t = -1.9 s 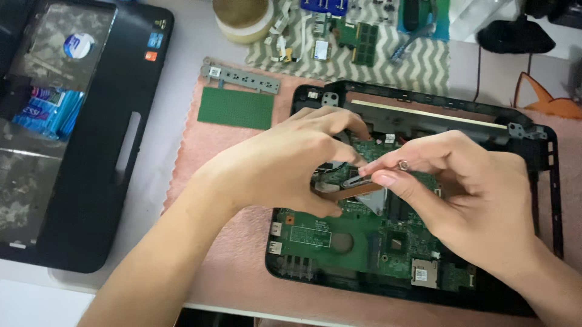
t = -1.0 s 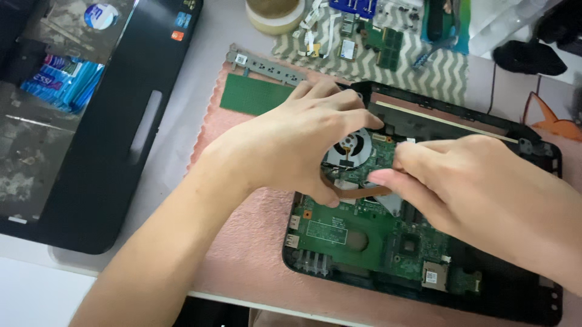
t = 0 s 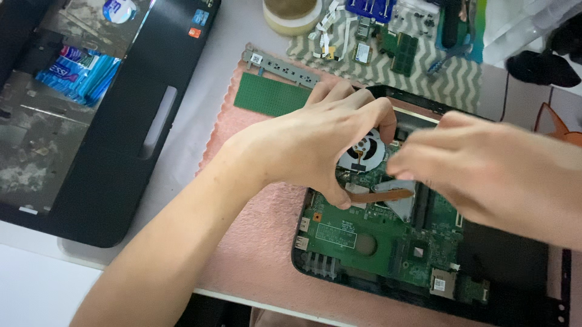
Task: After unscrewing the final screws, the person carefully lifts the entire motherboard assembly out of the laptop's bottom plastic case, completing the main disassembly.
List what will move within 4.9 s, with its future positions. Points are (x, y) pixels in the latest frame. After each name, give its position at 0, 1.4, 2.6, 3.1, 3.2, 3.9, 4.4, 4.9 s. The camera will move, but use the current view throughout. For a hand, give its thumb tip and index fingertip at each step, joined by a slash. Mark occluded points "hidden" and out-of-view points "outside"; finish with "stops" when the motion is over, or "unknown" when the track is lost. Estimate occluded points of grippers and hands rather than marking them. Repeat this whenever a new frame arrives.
left hand: (345, 216)/(378, 145) (362, 210)/(376, 144) (353, 223)/(395, 136) (352, 224)/(386, 150) (353, 224)/(387, 150) (359, 217)/(394, 154) (342, 222)/(391, 146) (375, 217)/(407, 151)
right hand: (434, 186)/(395, 188) (379, 187)/(401, 186) (376, 184)/(393, 181) (380, 184)/(397, 192) (382, 178)/(394, 185) (370, 191)/(399, 183) (357, 197)/(402, 180) (377, 194)/(403, 192)

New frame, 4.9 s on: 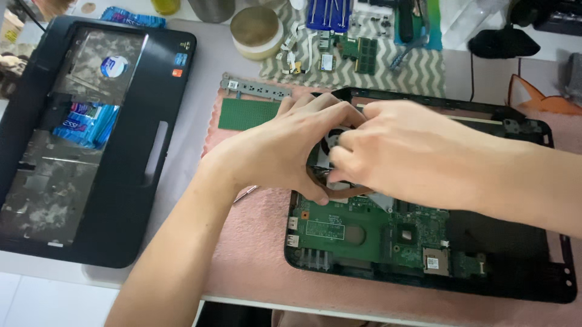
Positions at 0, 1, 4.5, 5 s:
cooling fan with copper heat pipe: (329, 173) (353, 169) hidden hidden
left hand: (343, 201)/(360, 138) (353, 144)/(390, 105) unknown
right hand: (349, 182)/(371, 175) (455, 172)/(433, 167) unknown

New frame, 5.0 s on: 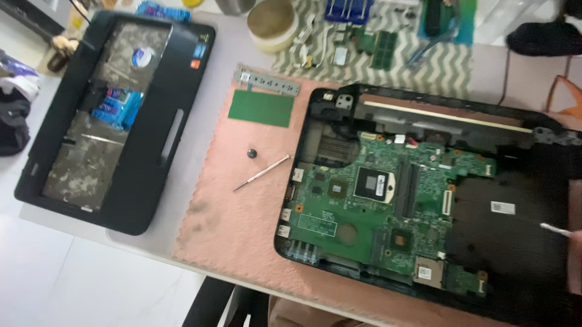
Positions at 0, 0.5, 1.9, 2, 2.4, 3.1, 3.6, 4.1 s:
thin silver precision screwdriver: hidden (532, 203) (517, 234) (511, 232) (507, 233) (498, 229) stops
thin silver precision screwdriver: (262, 173) (262, 173) (262, 173) (256, 167) (260, 168) (322, 191) (433, 167) (425, 171)

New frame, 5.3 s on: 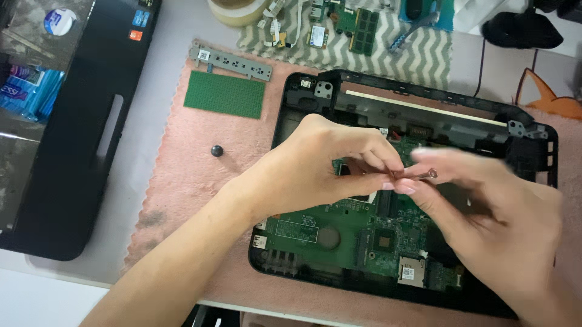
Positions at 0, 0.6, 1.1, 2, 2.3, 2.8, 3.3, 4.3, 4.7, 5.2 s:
thin silver precision screwdriver: (414, 177) (407, 174) (428, 166) (462, 153) (458, 154) (456, 153) (452, 153) (452, 157) (452, 145) (457, 105)
square CPU chip: (354, 183) (354, 183) (354, 183) (354, 183) (355, 182) (358, 182) (359, 181) (399, 138) (385, 143) (386, 137)
left hand: (392, 189)/(400, 181) (404, 187)/(393, 196) (421, 195)/(399, 190) (372, 200)/(369, 169) (369, 201)/(366, 172) (365, 204)/(373, 174) (360, 208)/(376, 177) (395, 160)/(416, 143) (380, 134)/(389, 149) (387, 148)/(393, 139)
right hand: (405, 189)/(424, 154) (404, 188)/(412, 171) (423, 190)/(410, 167) (468, 153)/(476, 147) (462, 156)/(474, 155) (467, 149)/(469, 149) (463, 152)/(465, 149) (430, 179)/(429, 145) (444, 153)/(434, 134) (395, 69)/(396, 38)

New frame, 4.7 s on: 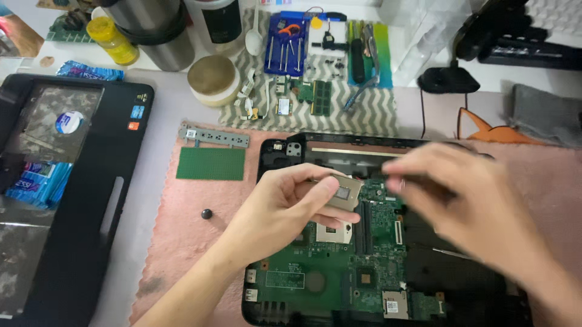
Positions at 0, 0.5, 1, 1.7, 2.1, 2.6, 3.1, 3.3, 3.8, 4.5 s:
thin silver precision screwdriver: (401, 184) (402, 150) (403, 122) hidden hidden hidden hidden (466, 220) (435, 251) (400, 193)
square CPU chip: (342, 193) (340, 188) (334, 181) (349, 128) (344, 97) (344, 92) stops
blue-bristled toothbrush: (359, 92) (357, 100) (382, 93) (377, 91) stops
left hand: (335, 187)/(347, 196) (342, 197)/(348, 187) (329, 188)/(342, 175) (327, 186)/(335, 159) (330, 192)/(346, 186) (326, 187)/(342, 177) (279, 143)/(288, 139) (278, 141)/(286, 136) (292, 168)/(294, 158) (327, 219)/(330, 203)
right hand: (393, 193)/(382, 179) (348, 126)/(346, 102) (388, 130)/(375, 108) (361, 151)/(349, 137) (351, 117)/(344, 100) (355, 110)/(346, 91) (450, 164)/(443, 155) (453, 237)/(443, 229) (444, 264)/(440, 257) (386, 196)/(382, 189)

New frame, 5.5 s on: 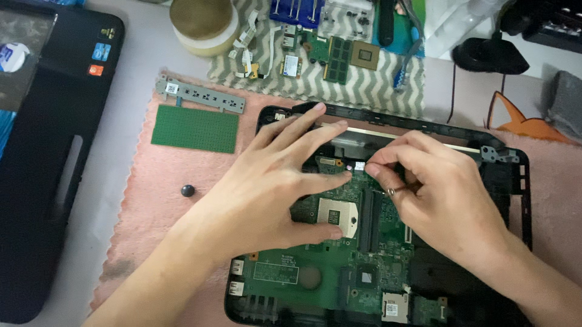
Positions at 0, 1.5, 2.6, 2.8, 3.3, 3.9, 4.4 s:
thin silver precision screwdriver: (472, 260) (472, 260) (472, 260) (472, 260) (458, 259) (545, 234) (545, 234)
thin silver precision screwdriver: (397, 190) hidden (406, 156) (487, 176) hidden hidden outside
left hand: (342, 237)/(350, 184) (335, 242)/(344, 187) (337, 239)/(345, 187) (337, 226)/(326, 187) (334, 173)/(323, 169) (332, 167)/(327, 160) (327, 278)/(329, 211)
right hand: (373, 172)/(373, 175) (394, 182)/(384, 173) (394, 150)/(395, 148) (457, 168)/(459, 174) (453, 267)/(450, 272) (569, 246)/(559, 237) outside

